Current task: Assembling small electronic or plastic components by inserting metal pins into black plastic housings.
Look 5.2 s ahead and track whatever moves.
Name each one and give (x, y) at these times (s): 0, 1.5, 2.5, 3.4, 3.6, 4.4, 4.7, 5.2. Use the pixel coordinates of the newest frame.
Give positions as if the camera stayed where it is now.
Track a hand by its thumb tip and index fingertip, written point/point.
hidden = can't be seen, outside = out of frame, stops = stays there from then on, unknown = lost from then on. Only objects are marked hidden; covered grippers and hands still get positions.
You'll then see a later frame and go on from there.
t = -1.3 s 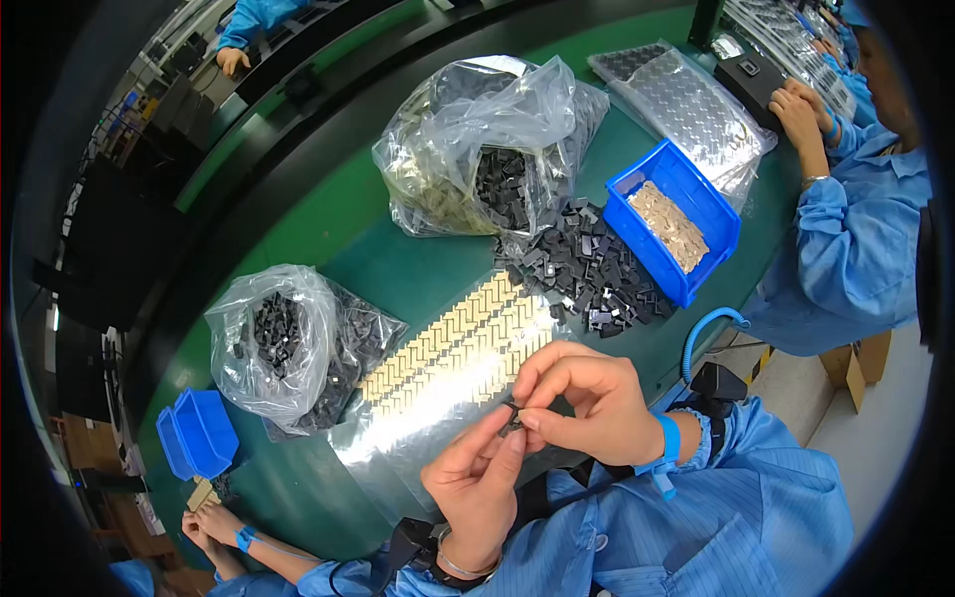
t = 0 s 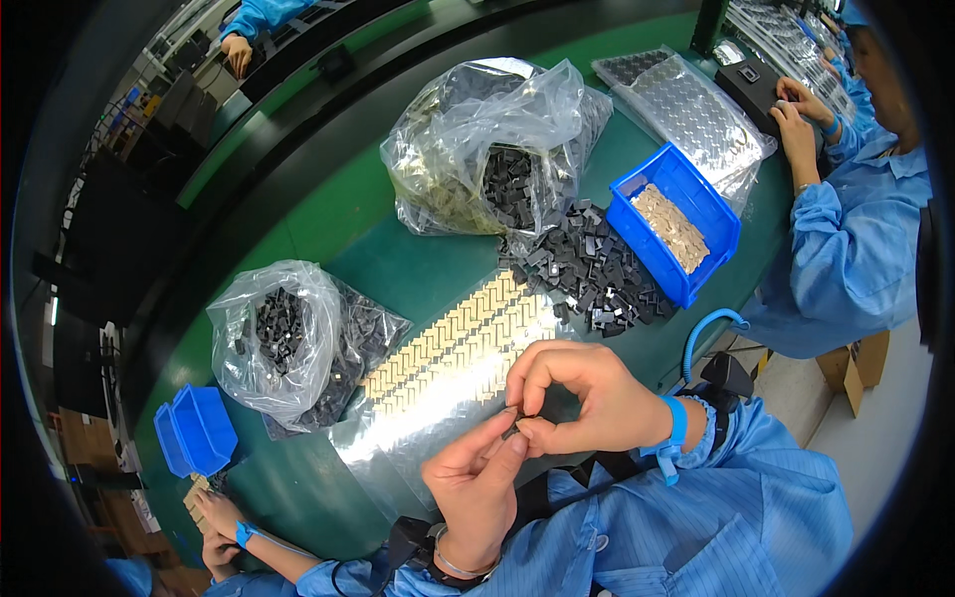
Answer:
small black plastic housing: (516, 422) hidden (519, 451) (503, 433) (503, 423) (392, 426) hidden hidden
left hand: (514, 440)/(501, 407) (470, 456)/(460, 432) (514, 461)/(471, 398) (490, 452)/(497, 423) (478, 441)/(497, 423) (383, 449)/(370, 429) (244, 380)/(224, 354) (486, 415)/(464, 370)
right hand: (528, 426)/(543, 412) (489, 439)/(486, 432) (539, 439)/(529, 442) (508, 427)/(514, 438) (505, 437)/(513, 412) (527, 404)/(500, 386) (502, 416)/(489, 405) (503, 409)/(486, 388)

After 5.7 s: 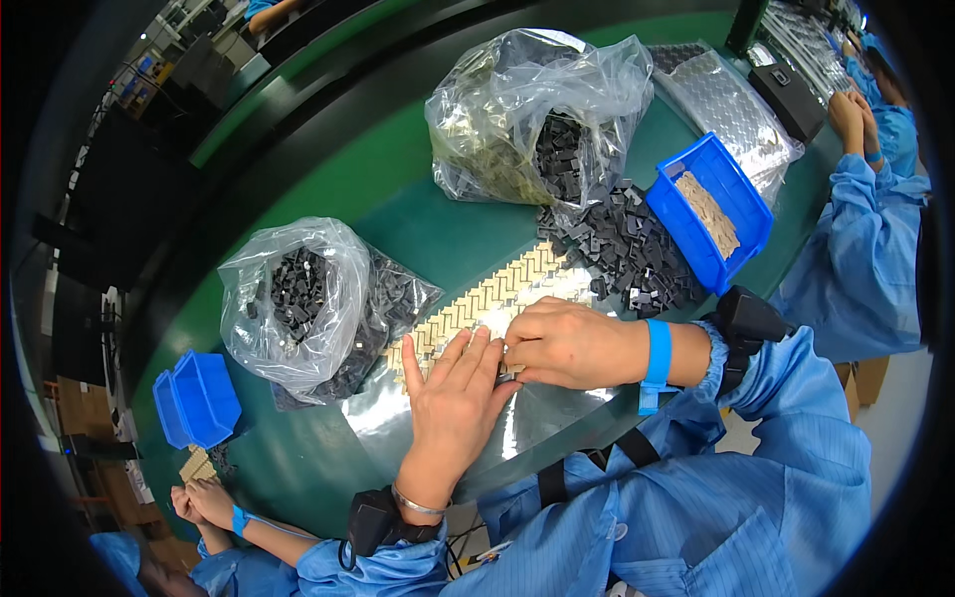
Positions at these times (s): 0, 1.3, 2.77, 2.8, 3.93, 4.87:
small black and gold adhesive strip: (510, 367) (553, 466) (537, 411) (541, 408) (538, 407) (548, 403)
left hand: (509, 387)/(496, 341) (531, 471)/(562, 458) (529, 420)/(552, 418) (531, 419)/(553, 415) (534, 417)/(530, 401) (536, 415)/(552, 403)
right hand: (525, 383)/(523, 363) (592, 455)/(575, 447) (746, 179)/(748, 170) (749, 182)/(751, 175) (561, 420)/(561, 404) (568, 412)/(566, 399)

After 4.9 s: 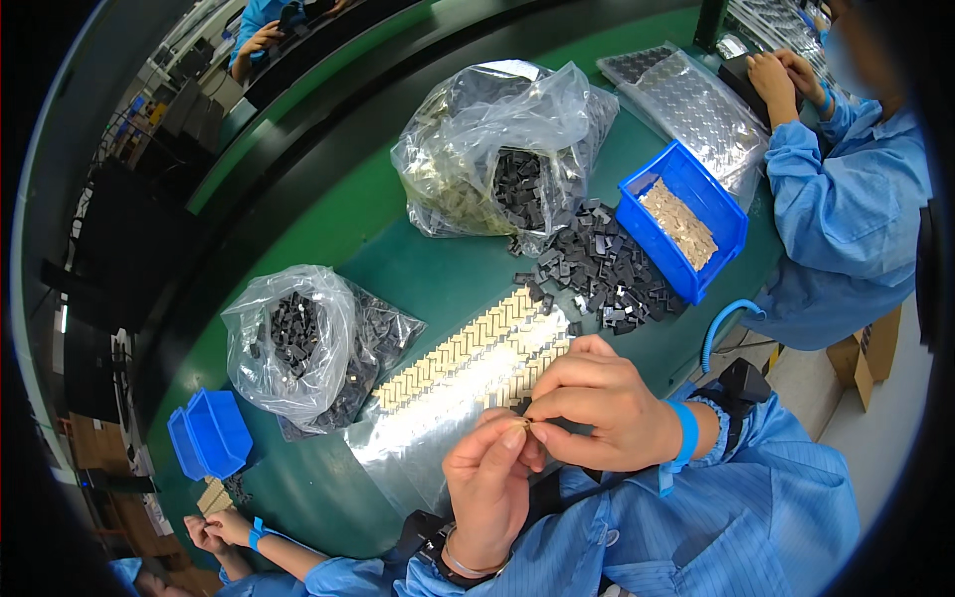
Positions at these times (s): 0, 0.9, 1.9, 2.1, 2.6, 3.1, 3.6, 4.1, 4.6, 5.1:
small black plastic housing: (575, 328) (575, 328) (575, 328) (575, 328) (571, 333) (554, 410) (531, 414) (522, 415) stops
small black and gold adhesive strip: (524, 422) (487, 434) (610, 323) (636, 302) (632, 308) (554, 392) (541, 407) (527, 410) (522, 408) (519, 406)
left hand: (514, 434)/(529, 422) (483, 456)/(480, 437) (559, 396)/(546, 372) (572, 360)/(557, 326) (573, 348)/(569, 320) (528, 435)/(539, 385) (520, 434)/(520, 391) (519, 435)/(512, 399) stops
right hand: (542, 431)/(538, 419) (725, 206)/(724, 202) (620, 337)/(622, 334) (650, 306)/(642, 303) (642, 314)/(642, 308) (571, 423)/(570, 386) (552, 426)/(550, 402) (544, 416)/(541, 409) (540, 412)/(540, 412) (537, 415)/(540, 412)

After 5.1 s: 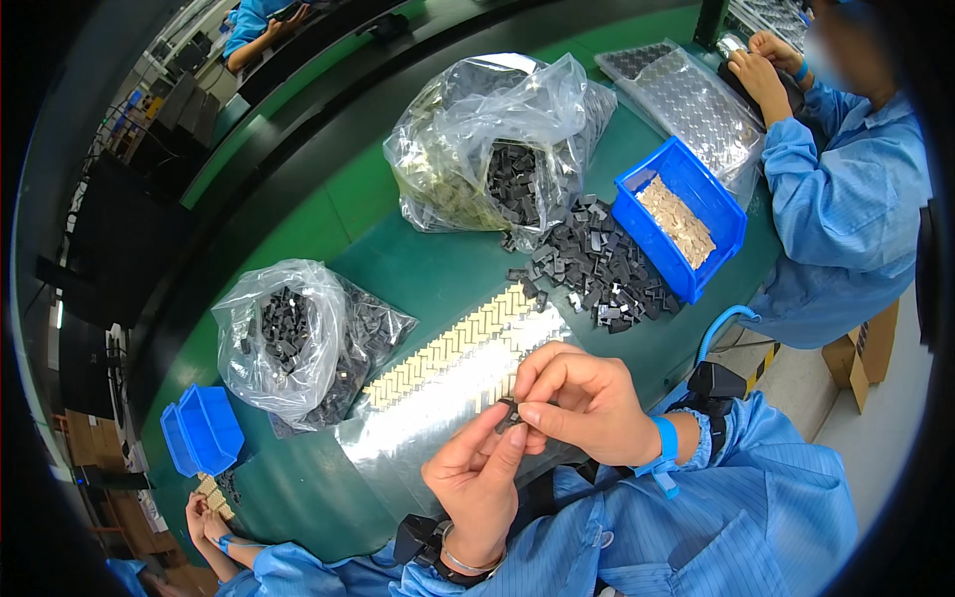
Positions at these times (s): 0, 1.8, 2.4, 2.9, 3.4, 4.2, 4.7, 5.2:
small black plastic housing: (509, 415) (510, 421) (504, 419) (507, 425) (503, 416) (518, 442) (504, 427) (493, 430)
left hand: (517, 434)/(498, 402) (501, 435)/(500, 408) (495, 432)/(497, 410) (504, 435)/(499, 413) (502, 425)/(490, 392) (526, 445)/(509, 392) (490, 437)/(499, 403) (479, 432)/(499, 411)
right hand: (528, 416)/(532, 412) (524, 425)/(537, 417) (520, 422)/(529, 414) (518, 428)/(530, 414) (523, 411)/(526, 399) (524, 443)/(496, 416) (517, 417)/(492, 396) (513, 436)/(488, 412)

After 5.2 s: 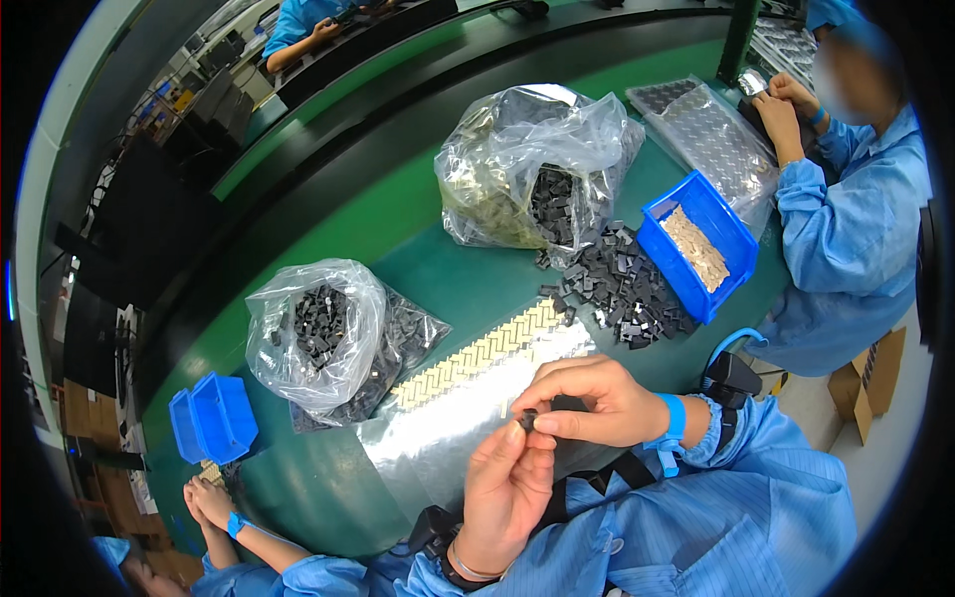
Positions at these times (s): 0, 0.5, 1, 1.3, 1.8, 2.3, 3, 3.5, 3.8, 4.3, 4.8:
small black and gold adhesive strip: hidden hidden hidden hidden hidden hidden hidden (490, 466) (494, 460) (499, 450) (505, 445)
left hand: (507, 430)/(526, 411) (266, 375)/(238, 338) (423, 450)/(404, 399) (423, 444)/(404, 394) (427, 444)/(409, 407) (423, 438)/(405, 403) (427, 442)/(418, 402) (465, 465)/(497, 453) (518, 503)/(536, 506) (508, 473)/(520, 452) (524, 467)/(530, 455)
right hand: (540, 432)/(519, 409) outside (447, 443)/(437, 427) (435, 434)/(426, 417) (432, 439)/(426, 418) (428, 426)/(417, 410) (473, 412)/(470, 404) (519, 467)/(503, 458) (557, 511)/(536, 506) (524, 471)/(515, 454) (542, 462)/(539, 452)

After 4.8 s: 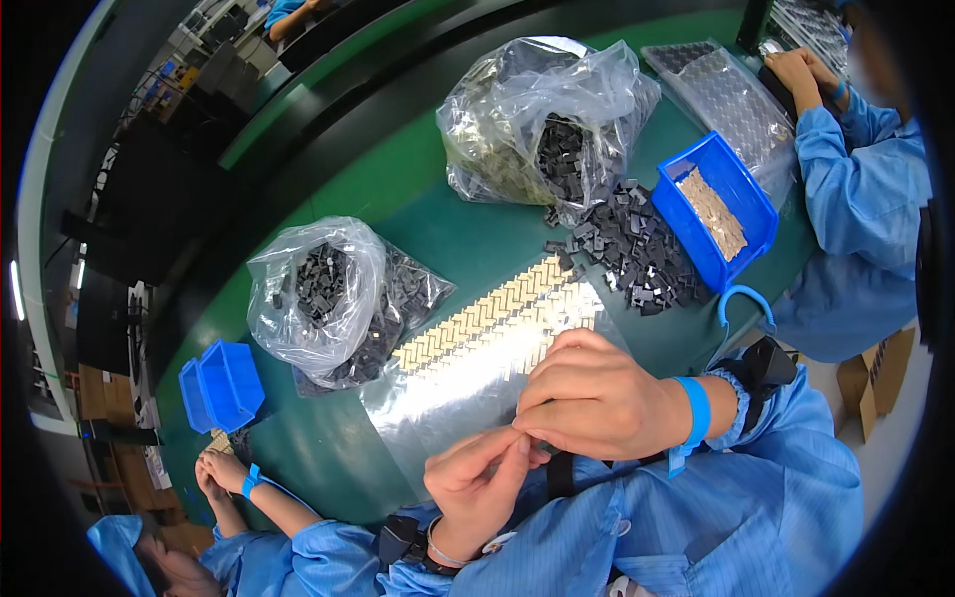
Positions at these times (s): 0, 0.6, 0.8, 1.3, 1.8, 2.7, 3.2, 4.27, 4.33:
small black and gold adhesive strip: (502, 416) (510, 410) (510, 404) (517, 406) (516, 414) (446, 412) (495, 437) (611, 303) (616, 301)
left hand: (523, 439)/(529, 426) (496, 421)/(527, 410) (500, 416)/(531, 410) (515, 416)/(522, 401) (509, 416)/(503, 398) (444, 425)/(446, 407) (490, 456)/(502, 451) (539, 326)/(524, 294) (533, 298)/(523, 265)
right hand: (541, 435)/(536, 425) (538, 416)/(531, 410) (535, 415)/(528, 410) (537, 412)/(534, 404) (532, 414)/(522, 416) (714, 220)/(713, 211) (711, 227)/(716, 220) (625, 319)/(633, 311) (634, 312)/(639, 304)

